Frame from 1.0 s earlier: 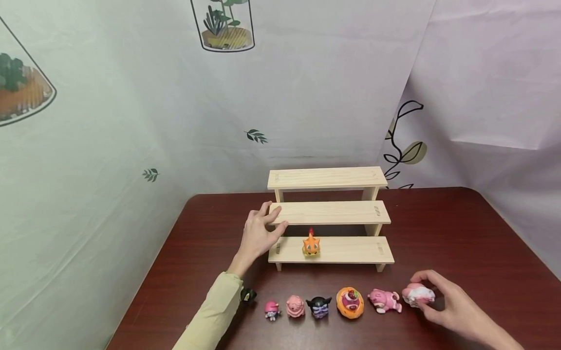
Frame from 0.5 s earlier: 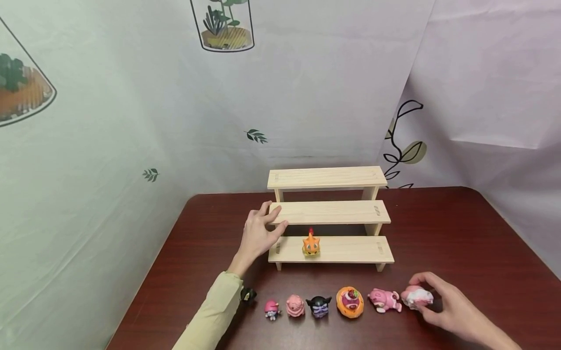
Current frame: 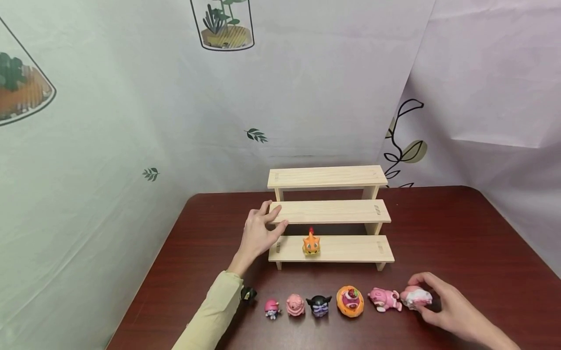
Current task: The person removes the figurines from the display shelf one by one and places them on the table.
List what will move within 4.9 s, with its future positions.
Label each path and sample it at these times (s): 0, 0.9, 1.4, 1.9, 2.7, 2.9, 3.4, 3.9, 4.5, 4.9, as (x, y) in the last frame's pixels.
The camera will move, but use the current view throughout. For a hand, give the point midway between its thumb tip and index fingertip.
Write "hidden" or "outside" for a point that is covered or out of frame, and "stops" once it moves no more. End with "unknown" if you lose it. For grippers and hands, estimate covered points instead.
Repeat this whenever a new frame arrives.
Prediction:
orange figurine with red-tipped tail: (311, 245) (311, 245) (311, 245) (311, 245) (311, 245) (311, 245) (312, 244) (315, 246) (333, 249) (349, 251)
right hand: (414, 301) (413, 302) (404, 282) (362, 258) (312, 247) (308, 246) (305, 247) (310, 248) (329, 252) (347, 253)

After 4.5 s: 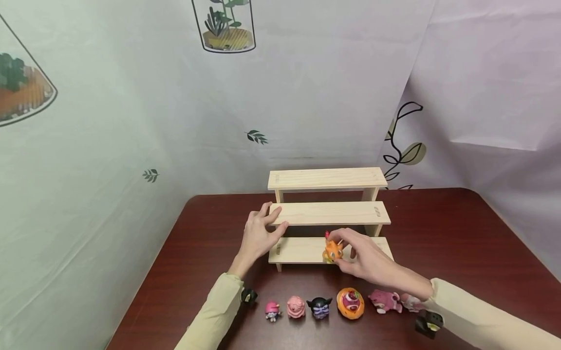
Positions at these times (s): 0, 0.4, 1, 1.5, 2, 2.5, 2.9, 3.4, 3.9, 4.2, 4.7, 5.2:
orange figurine with red-tipped tail: (333, 251) (350, 252) (371, 256) (392, 257) (410, 261) (428, 266) (440, 271) (444, 279) (446, 287) (446, 291) (447, 294) (447, 297)
right hand: (330, 254) (348, 255) (373, 259) (394, 261) (414, 266) (433, 271) (445, 277) (449, 284) (449, 293) (448, 296) (450, 299) (450, 301)

